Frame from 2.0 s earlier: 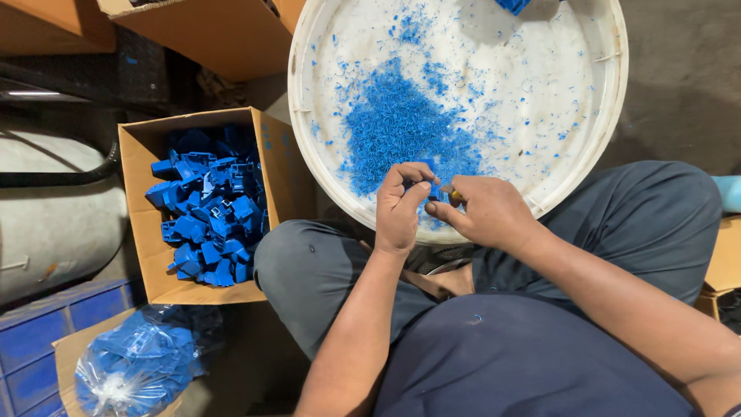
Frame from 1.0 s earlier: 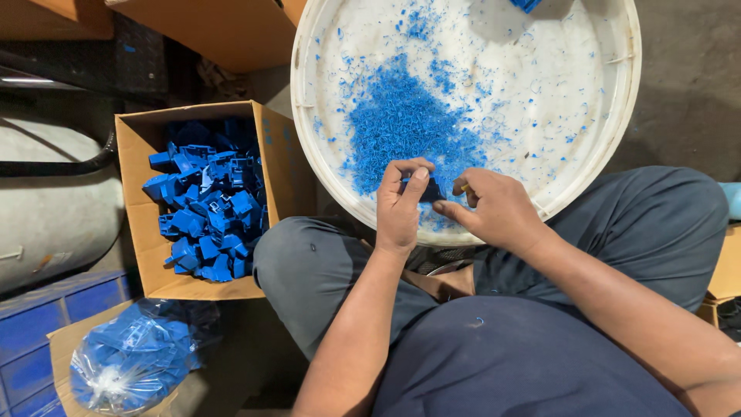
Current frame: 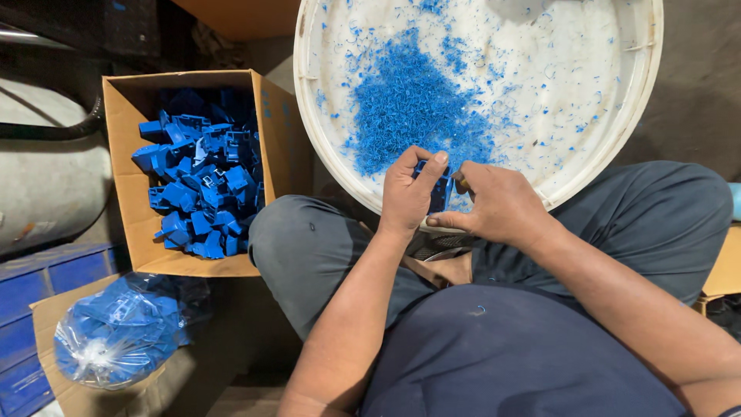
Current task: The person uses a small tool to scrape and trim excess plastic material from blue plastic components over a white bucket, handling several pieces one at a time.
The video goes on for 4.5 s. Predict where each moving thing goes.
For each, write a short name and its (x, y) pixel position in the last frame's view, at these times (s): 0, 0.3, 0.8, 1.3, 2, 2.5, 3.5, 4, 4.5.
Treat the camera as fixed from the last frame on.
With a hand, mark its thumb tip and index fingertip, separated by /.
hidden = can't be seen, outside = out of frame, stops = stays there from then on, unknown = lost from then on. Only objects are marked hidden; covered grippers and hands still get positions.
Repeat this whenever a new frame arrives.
blue plastic housing: (440, 189) (440, 191) (438, 184) (436, 184) (437, 186) (438, 185) (436, 181) (431, 178) (428, 174)
yellow utility knife: (462, 183) (462, 185) (462, 184) (459, 183) (458, 185) (460, 187) (456, 191) (456, 199) hidden
left hand: (443, 157)/(441, 169) (444, 157)/(442, 170) (441, 155)/(438, 168) (440, 153)/(436, 168) (439, 153)/(437, 167) (439, 153)/(436, 168) (435, 150)/(433, 165) (423, 148)/(424, 164) (405, 149)/(411, 152)
right hand: (434, 223)/(463, 190) (434, 221)/(465, 194) (434, 216)/(463, 190) (433, 217)/(462, 189) (434, 224)/(461, 189) (432, 220)/(461, 190) (430, 220)/(464, 198) (430, 212)/(465, 213) (431, 197)/(457, 194)

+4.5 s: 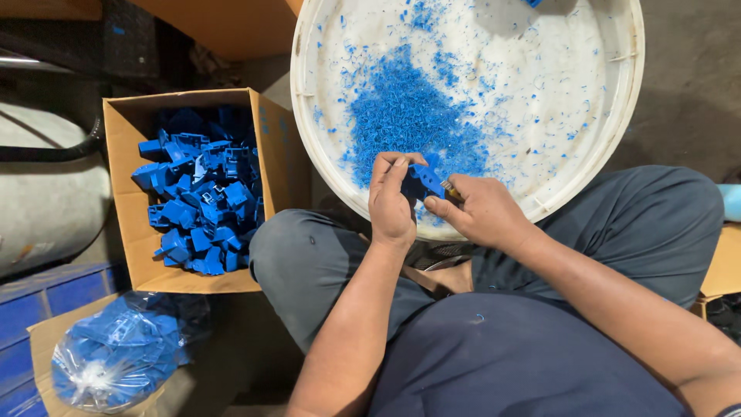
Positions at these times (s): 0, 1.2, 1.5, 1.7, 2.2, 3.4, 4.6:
blue plastic housing: (424, 183) (438, 193) (430, 188) (430, 185) (432, 191) (446, 173) (430, 122)
yellow utility knife: hidden (467, 168) (462, 202) (465, 199) (483, 190) hidden hidden
left hand: (401, 160)/(406, 163) (428, 160)/(431, 168) (418, 154)/(421, 167) (414, 152)/(418, 168) (424, 155)/(424, 171) (449, 159)/(440, 143) (448, 114)/(442, 124)
right hand: (427, 205)/(453, 202) (452, 167)/(462, 167) (449, 206)/(458, 206) (447, 214)/(456, 193) (434, 222)/(453, 194) (450, 195)/(477, 194) unknown

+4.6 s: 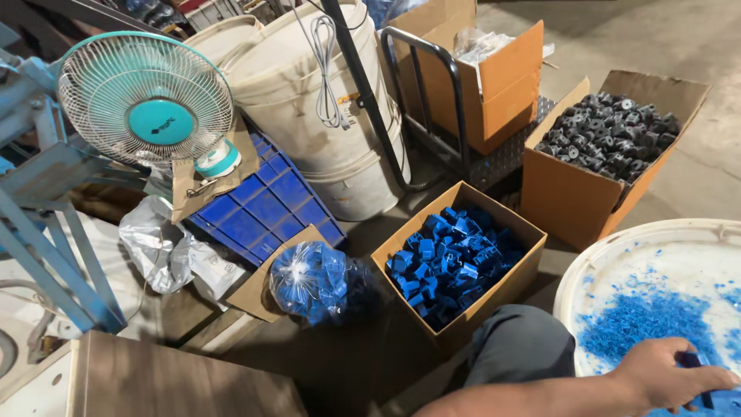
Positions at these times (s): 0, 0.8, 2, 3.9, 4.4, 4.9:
blue plastic housing: (692, 371) (652, 390) (643, 403) hidden hidden outside
left hand: (725, 378)/(701, 386) (654, 369)/(646, 369) (641, 376)/(634, 378) unknown

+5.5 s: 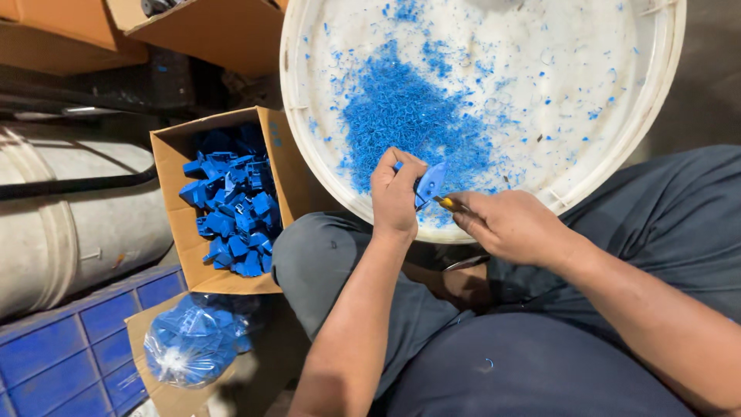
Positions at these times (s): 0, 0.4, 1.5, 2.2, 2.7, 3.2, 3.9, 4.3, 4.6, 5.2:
blue plastic housing: (428, 185) (429, 190) (425, 186) (423, 183) (454, 183) (431, 206) (438, 212) (435, 206) stops
yellow utility knife: (461, 208) (457, 225) (466, 212) (476, 199) (488, 186) (486, 210) (471, 221) (469, 212) (468, 213) (466, 202)
left hand: (419, 165)/(415, 171) (419, 170)/(413, 176) (413, 166)/(409, 173) (409, 162)/(409, 166) (458, 182)/(451, 163) (456, 242)/(445, 190) (461, 246)/(454, 198) (469, 232)/(451, 191) (466, 230)/(448, 191) (475, 219)/(440, 183)
right hand: (461, 221)/(455, 207) (453, 228)/(448, 224) (461, 220)/(451, 205) (466, 207)/(471, 207) (469, 183)/(469, 191) (487, 216)/(473, 197) (472, 230)/(470, 212) (477, 220)/(467, 205) (470, 221)/(465, 205) (466, 213)/(461, 197)

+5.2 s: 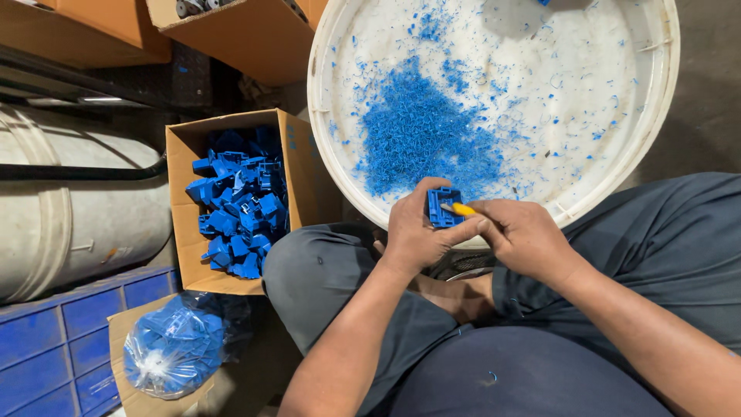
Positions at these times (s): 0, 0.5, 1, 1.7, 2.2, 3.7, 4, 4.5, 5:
left hand: (483, 227)/(451, 191) (473, 226)/(450, 189) (470, 230)/(455, 191) (469, 232)/(454, 195) (465, 234)/(455, 197) (462, 224)/(451, 190) (469, 225)/(451, 191) (460, 220)/(447, 188) (460, 223)/(450, 192)

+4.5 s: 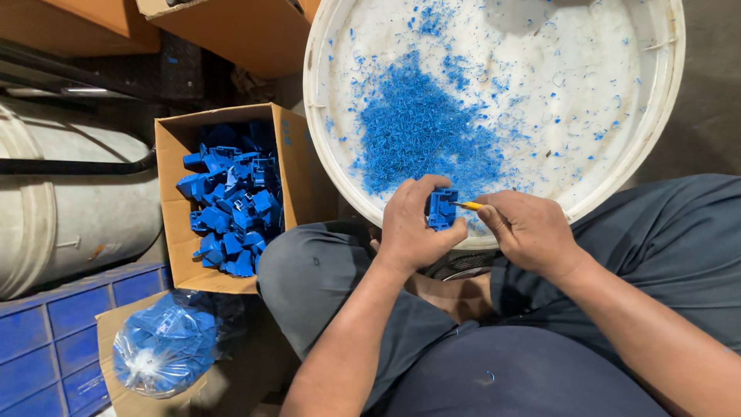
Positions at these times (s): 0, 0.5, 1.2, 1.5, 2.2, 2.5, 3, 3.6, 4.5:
left hand: (460, 220)/(447, 187) (460, 223)/(451, 191) (477, 221)/(447, 188) (476, 218)/(443, 185) (475, 225)/(453, 191) (472, 226)/(452, 195) (472, 217)/(447, 186) stops
right hand: (478, 208)/(476, 202) (475, 213)/(474, 208) (484, 217)/(467, 189) (478, 208)/(475, 209) (474, 212)/(470, 216) (474, 219)/(477, 222) (475, 211)/(474, 209) (471, 210)/(470, 209) (474, 213)/(471, 202)

